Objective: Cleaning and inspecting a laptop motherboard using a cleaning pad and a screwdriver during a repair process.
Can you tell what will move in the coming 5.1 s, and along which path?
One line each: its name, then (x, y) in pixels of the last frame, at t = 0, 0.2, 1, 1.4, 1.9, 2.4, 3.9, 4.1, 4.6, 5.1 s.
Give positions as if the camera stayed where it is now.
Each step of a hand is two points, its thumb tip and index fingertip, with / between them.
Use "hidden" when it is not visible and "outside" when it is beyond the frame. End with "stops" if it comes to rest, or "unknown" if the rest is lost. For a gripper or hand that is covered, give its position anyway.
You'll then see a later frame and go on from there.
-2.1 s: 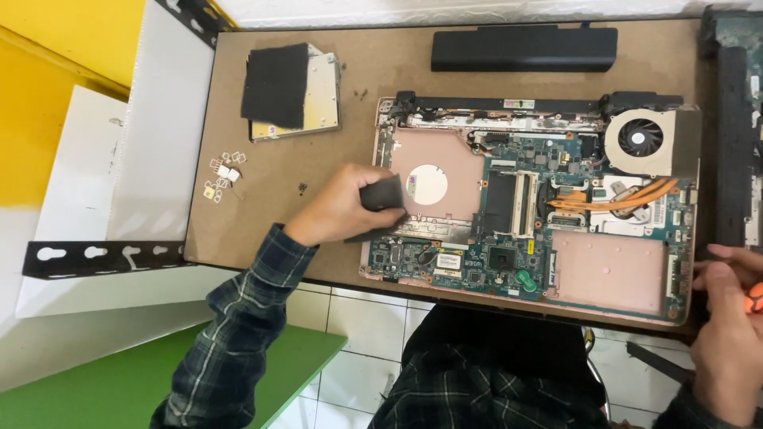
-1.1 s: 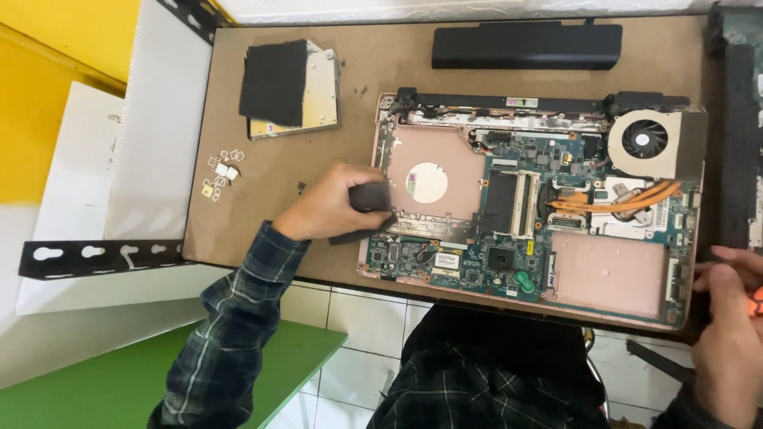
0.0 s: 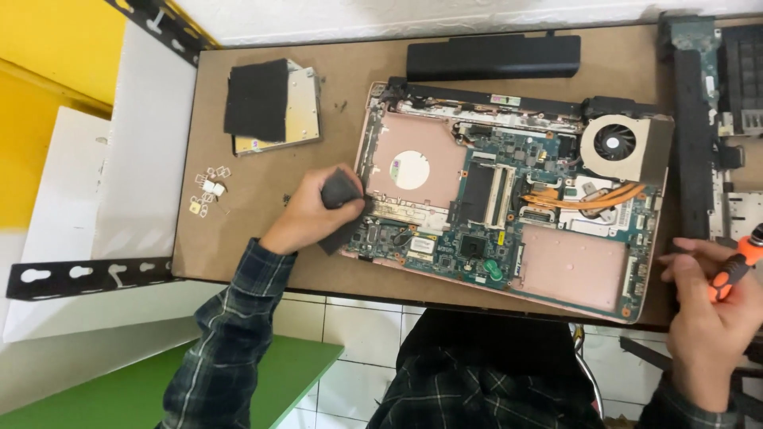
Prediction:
dark grey cleaning pad: (341, 203) (354, 201) (406, 194) (440, 198) (441, 198) (451, 209) (443, 210) (425, 197) (443, 205) (446, 201)
orange and black screwdriver: (736, 265) (733, 277) (690, 259) (695, 268) (693, 268) (697, 269) (690, 270) (688, 267) (685, 267) (690, 271)
left hand: (363, 203)/(358, 200) (371, 211)/(369, 204) (402, 205)/(398, 200) (437, 220)/(443, 205) (441, 221)/(437, 212) (451, 233)/(449, 218) (437, 221)/(441, 220) (415, 202)/(418, 198) (439, 216)/(442, 214) (448, 229)/(447, 201)
right hand: (688, 253)/(680, 243) (685, 266)/(683, 254) (629, 264)/(654, 266) (637, 262)/(657, 266) (634, 263)/(656, 267) (637, 263)/(660, 267) (634, 264)/(654, 270) stops

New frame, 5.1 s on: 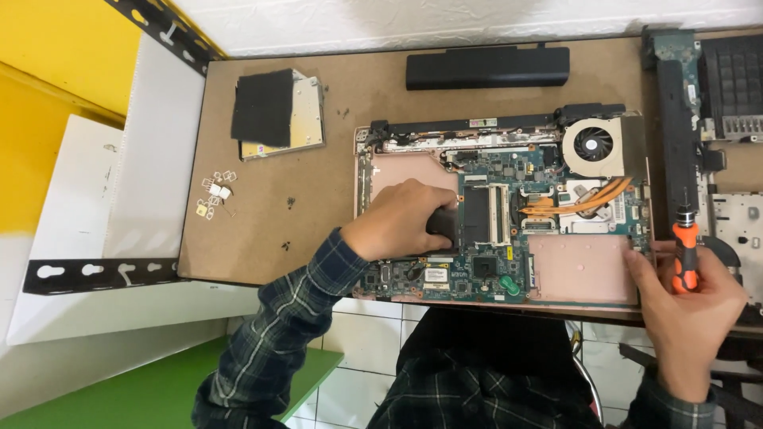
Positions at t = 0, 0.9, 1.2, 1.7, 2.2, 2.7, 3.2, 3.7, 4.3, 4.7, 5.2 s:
dark grey cleaning pad: (442, 223) (445, 226) (445, 225) (443, 222) (432, 218) (418, 220) (402, 221) (404, 222) (381, 236) (402, 236) (370, 194)
left hand: (450, 249)/(443, 223) (449, 257)/(453, 216) (449, 256)/(453, 215) (448, 255)/(452, 214) (435, 247)/(435, 210) (418, 248)/(418, 212) (397, 246)/(404, 217) (412, 241)/(407, 231) (388, 253)/(392, 242) (411, 250)/(407, 237) (367, 187)/(379, 172)

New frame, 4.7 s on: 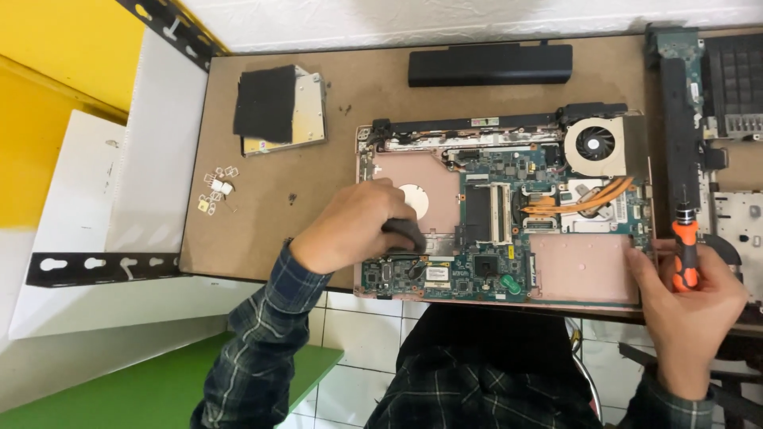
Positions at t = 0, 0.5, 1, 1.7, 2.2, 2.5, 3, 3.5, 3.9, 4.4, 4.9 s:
dark grey cleaning pad: (404, 234) (372, 192) (397, 221) (379, 229) (372, 224) (365, 226) (362, 178) (374, 169) (343, 161) (367, 194) (336, 177)
left hand: (413, 247)/(409, 235) (369, 185)/(382, 170) (393, 236)/(402, 208) (379, 238)/(392, 225) (371, 232)/(380, 220) (367, 237)/(375, 226) (372, 189)/(366, 168) (386, 182)/(383, 164) (353, 171)/(355, 153) (368, 207)/(368, 191) (350, 189)/(339, 175)

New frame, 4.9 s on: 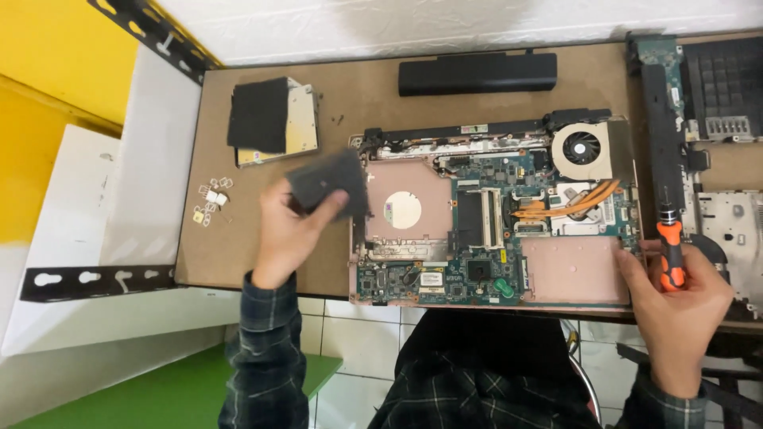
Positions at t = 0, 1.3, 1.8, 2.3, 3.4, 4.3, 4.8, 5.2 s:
dark grey cleaning pad: (328, 185) (337, 136) (320, 116) (338, 113) (382, 155) (437, 180) (430, 167) (421, 204)
left hand: (343, 196)/(332, 183) (347, 147)/(334, 131) (332, 124)/(320, 124) (350, 121)/(339, 118) (378, 166)/(379, 158) (436, 191)/(442, 180) (423, 177)/(419, 171) (424, 218)/(410, 215)

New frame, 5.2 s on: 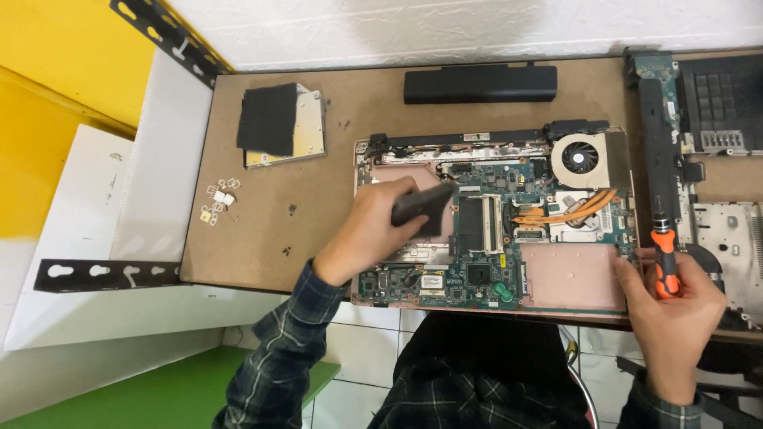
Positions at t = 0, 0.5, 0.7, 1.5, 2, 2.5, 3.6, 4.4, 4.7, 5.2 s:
dark grey cleaning pad: (423, 207) (422, 242) (394, 226) (347, 234) (334, 221) (301, 229) (320, 277) (334, 277) (356, 275) (387, 276)
left hand: (426, 221)/(413, 217) (424, 251)/(425, 244) (397, 237)/(398, 226) (357, 249)/(355, 236) (346, 233)/(338, 224) (315, 230)/(304, 227) (334, 283)/(325, 271) (345, 286)/(337, 276) (362, 286)/(360, 273) (400, 288)/(394, 270)

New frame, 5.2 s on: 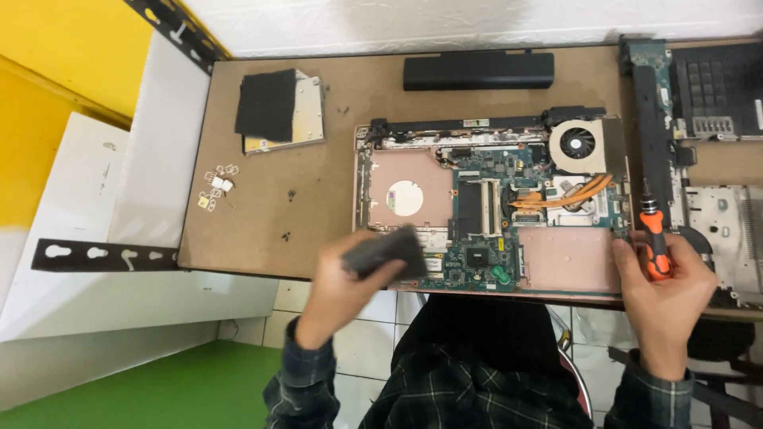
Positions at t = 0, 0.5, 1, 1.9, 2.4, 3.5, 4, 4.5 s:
dark grey cleaning pad: (387, 254) (417, 233) (412, 221) (434, 211) (438, 178) (341, 208) (356, 214) (348, 193)
orange and black screwdriver: (655, 236) (653, 235) (650, 231) (651, 233) (650, 234) (686, 129) (642, 55) (616, 68)
left hand: (400, 265)/(394, 248) (426, 244)/(419, 235) (419, 227)/(412, 216) (433, 215)/(429, 207) (440, 183)/(442, 169) (346, 212)/(346, 205) (360, 212)/(357, 198) (367, 187)/(379, 187)
right hand: (623, 241)/(633, 240) (623, 240)/(632, 240) (622, 238)/(631, 239) (622, 238)/(631, 239) (622, 237)/(632, 239) (665, 152)/(662, 125) (627, 78)/(619, 72) (589, 112)/(606, 80)

